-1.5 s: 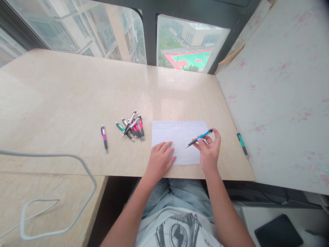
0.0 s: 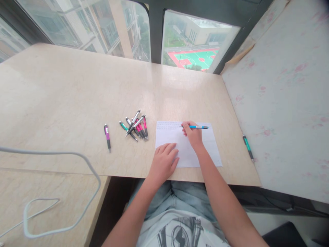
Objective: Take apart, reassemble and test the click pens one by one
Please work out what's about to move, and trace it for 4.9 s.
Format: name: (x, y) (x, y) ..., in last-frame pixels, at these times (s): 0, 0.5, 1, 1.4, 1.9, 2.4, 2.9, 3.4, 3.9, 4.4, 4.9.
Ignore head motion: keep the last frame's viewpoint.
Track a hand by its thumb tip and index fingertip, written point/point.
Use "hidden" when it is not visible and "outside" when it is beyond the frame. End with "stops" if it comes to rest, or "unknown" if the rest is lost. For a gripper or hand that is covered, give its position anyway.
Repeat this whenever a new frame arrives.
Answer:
blue click pen: (195, 127) (191, 127) (192, 127) (190, 128) (190, 128) (190, 128) (195, 126) (206, 141) (212, 151) (201, 144) (195, 143)
right hand: (184, 122)/(182, 127) (182, 124)/(183, 130) (183, 122)/(182, 129) (181, 123)/(182, 130) (181, 124)/(183, 131) (182, 123)/(184, 131) (188, 119)/(184, 126) (204, 134)/(210, 128) (208, 142)/(210, 133) (197, 146)/(199, 137) (197, 145)/(196, 141)

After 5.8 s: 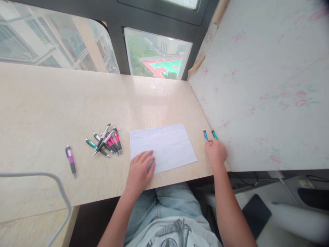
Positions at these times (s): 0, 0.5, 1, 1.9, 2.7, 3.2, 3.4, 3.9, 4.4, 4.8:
blue click pen: (207, 138) (213, 139) (213, 137) (215, 142) stops
purple click pen: (71, 160) (71, 160) (71, 160) (71, 160) (66, 162) (74, 156) (113, 149) (146, 157) stops
left hand: (153, 164)/(156, 161) (153, 164)/(156, 161) (153, 164)/(155, 161) (153, 165)/(156, 162) (70, 164)/(67, 160) (79, 160)/(76, 154) (117, 154)/(114, 147) (156, 158)/(151, 152) (154, 159)/(152, 157) (152, 158)/(150, 157)
right hand: (208, 142)/(208, 142) (217, 143)/(217, 143) (216, 142)/(218, 141) (172, 150)/(172, 144) (170, 152)/(169, 146) (170, 152)/(169, 146) (171, 151)/(170, 146) (165, 153)/(164, 158) (166, 154)/(164, 159) (164, 157)/(163, 155)

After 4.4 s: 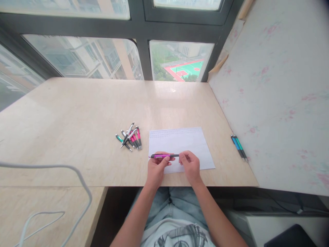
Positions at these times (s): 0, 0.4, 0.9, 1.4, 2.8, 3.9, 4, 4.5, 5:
small silver pen tip cone: hidden hidden hidden (181, 153) (169, 140) stops
right hand: (181, 154)/(179, 159) (179, 157)/(178, 155) (181, 154)/(179, 157) (181, 153)/(180, 153) (180, 141)/(177, 141) (177, 139)/(175, 137) (175, 141)/(175, 136) (177, 151)/(175, 154) (179, 152)/(179, 154)

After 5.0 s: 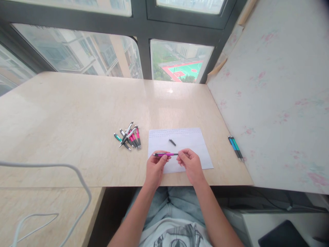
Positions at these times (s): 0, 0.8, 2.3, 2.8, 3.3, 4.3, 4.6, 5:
purple click pen: (162, 155) (169, 158) (165, 155) stops
left hand: (167, 156)/(166, 153) (172, 160)/(171, 156) (166, 154)/(167, 153) stops

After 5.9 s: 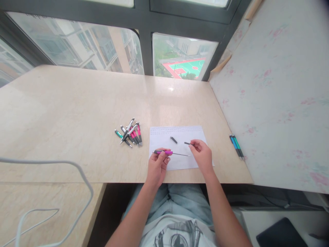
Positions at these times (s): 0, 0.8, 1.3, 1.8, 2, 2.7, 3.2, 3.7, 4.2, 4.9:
purple click pen: (163, 152) (164, 152) (164, 152) (162, 151) (162, 151) (163, 151) (162, 151) (166, 153) (170, 152) (161, 151)
thin black pen tube: (189, 143) (179, 139) stops
thin pen ink refill: (180, 154) (179, 155) (179, 156) (178, 154) (178, 154) (181, 156) (185, 141) stops
left hand: (164, 152)/(165, 150) (166, 152)/(167, 151) (166, 152)/(166, 151) (165, 151)/(164, 150) (165, 151)/(164, 150) (166, 151)/(165, 150) (165, 151)/(165, 150) (169, 153)/(170, 151) (175, 154)/(174, 153) (164, 151)/(164, 149)
right hand: (190, 145)/(191, 142) (187, 156)/(185, 154) (186, 158)/(182, 158) (187, 140)/(185, 141) (183, 139)/(181, 140) (188, 158)/(184, 159) (191, 145)/(189, 144) (175, 157)/(172, 154) (179, 153)/(175, 155) (189, 139)/(188, 141)

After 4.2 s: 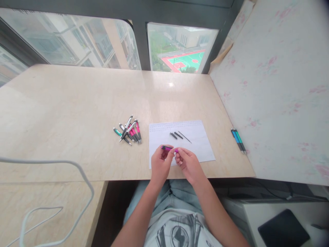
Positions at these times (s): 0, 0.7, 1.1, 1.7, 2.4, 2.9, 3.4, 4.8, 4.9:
purple click pen: (170, 149) (161, 148) (167, 150) (191, 134) stops
left hand: (175, 151)/(174, 149) (163, 148)/(164, 146) (170, 151)/(170, 149) (172, 152)/(171, 149) (171, 152)/(171, 151) (177, 159)/(179, 158) (176, 159)/(177, 160) (176, 157)/(178, 157) (176, 157)/(178, 157)
right hand: (179, 149)/(175, 151) (189, 135)/(188, 137) (178, 149)/(173, 147) (195, 138)/(195, 139) (186, 152)/(183, 152) (182, 156)/(179, 155) (181, 155)/(177, 155) stops

